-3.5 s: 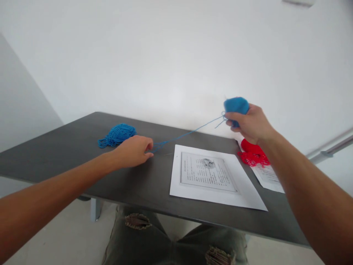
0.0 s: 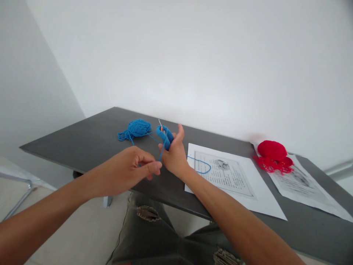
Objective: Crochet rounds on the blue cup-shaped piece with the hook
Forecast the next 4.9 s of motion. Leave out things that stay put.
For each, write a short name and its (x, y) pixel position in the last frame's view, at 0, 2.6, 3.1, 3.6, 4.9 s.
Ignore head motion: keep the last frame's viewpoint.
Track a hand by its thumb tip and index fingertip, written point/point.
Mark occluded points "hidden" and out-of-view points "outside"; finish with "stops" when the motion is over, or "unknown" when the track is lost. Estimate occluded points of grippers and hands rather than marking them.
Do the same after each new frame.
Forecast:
blue yarn ball: (138, 128) (138, 128) (138, 128) (142, 128) (180, 114)
blue crocheted cup-shaped piece: (165, 136) (309, 63) (252, 110) (231, 127) (221, 151)
gray crochet hook: (161, 126) (333, 45) (258, 107) (233, 127) hidden
right hand: (162, 145)/(178, 123) (298, 54)/(276, 97) unknown

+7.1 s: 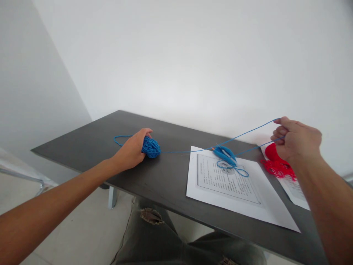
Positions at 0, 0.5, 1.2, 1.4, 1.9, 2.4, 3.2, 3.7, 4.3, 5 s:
blue yarn ball: (149, 147) (142, 152) (139, 147) (140, 147) (142, 145) (145, 142) (118, 83) (145, 137) (145, 154) (141, 145)
left hand: (143, 151)/(153, 133) (129, 153)/(150, 140) (146, 153)/(140, 134) (131, 157)/(144, 138) (139, 150)/(141, 137) (134, 150)/(149, 135) (122, 92)/(126, 74) (140, 144)/(153, 130) (148, 169)/(157, 153) unknown
right hand: (279, 116)/(276, 120) (304, 120)/(310, 122) (156, 147)/(157, 140) (144, 150)/(146, 145) (157, 148)/(160, 146) (149, 148)/(151, 146) (189, 108)/(189, 119) (211, 109)/(208, 112) (222, 109)/(219, 111) (222, 134)/(222, 130)

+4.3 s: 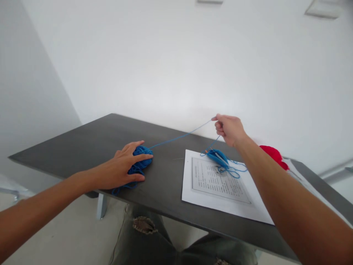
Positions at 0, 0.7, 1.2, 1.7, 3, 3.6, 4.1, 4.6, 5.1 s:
blue yarn ball: (140, 158) (136, 149) (134, 142) stops
right hand: (214, 114)/(212, 115) (215, 137)/(215, 134) (219, 146)/(221, 129) (202, 161)/(196, 160) (196, 168)/(191, 165) (196, 169)/(189, 165) (193, 171)/(188, 168) stops

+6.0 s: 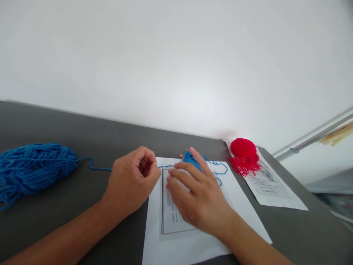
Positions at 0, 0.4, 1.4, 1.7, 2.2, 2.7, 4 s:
blue crocheted cup-shaped piece: (192, 160) (194, 162) (199, 165) (191, 164) (187, 161) (181, 157) (160, 156)
gray crochet hook: (189, 152) (195, 159) (194, 158) (188, 157) (184, 154) (182, 150) (167, 155)
left hand: (153, 164)/(154, 168) (161, 165)/(163, 168) (172, 161)/(168, 171) (151, 144)/(150, 148) (124, 136)/(125, 122) (164, 145)/(162, 137) (169, 145)/(162, 154)
right hand: (174, 182)/(170, 182) (195, 162)/(197, 155) (194, 162)/(196, 165) (188, 159)/(189, 162) (184, 156)/(184, 159) (182, 154)/(183, 157) (178, 165)/(175, 162)

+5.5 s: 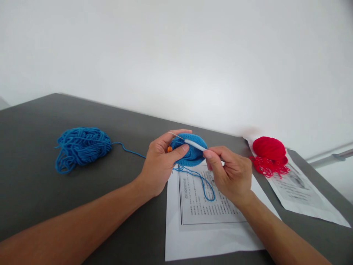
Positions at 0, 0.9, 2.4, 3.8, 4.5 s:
blue crocheted cup-shaped piece: (189, 149) (184, 161) (194, 172) (207, 160) (202, 164)
gray crochet hook: (195, 145) (196, 145) (221, 160) (232, 154) (222, 159)
left hand: (198, 147)/(193, 135) (198, 146)/(195, 151) (202, 154)/(194, 147) (164, 132)/(166, 125) (186, 154)/(186, 157)
right hand: (203, 152)/(203, 161) (208, 144)/(204, 161) (203, 151)/(197, 144) (211, 144)/(206, 137) (203, 150)/(199, 143)

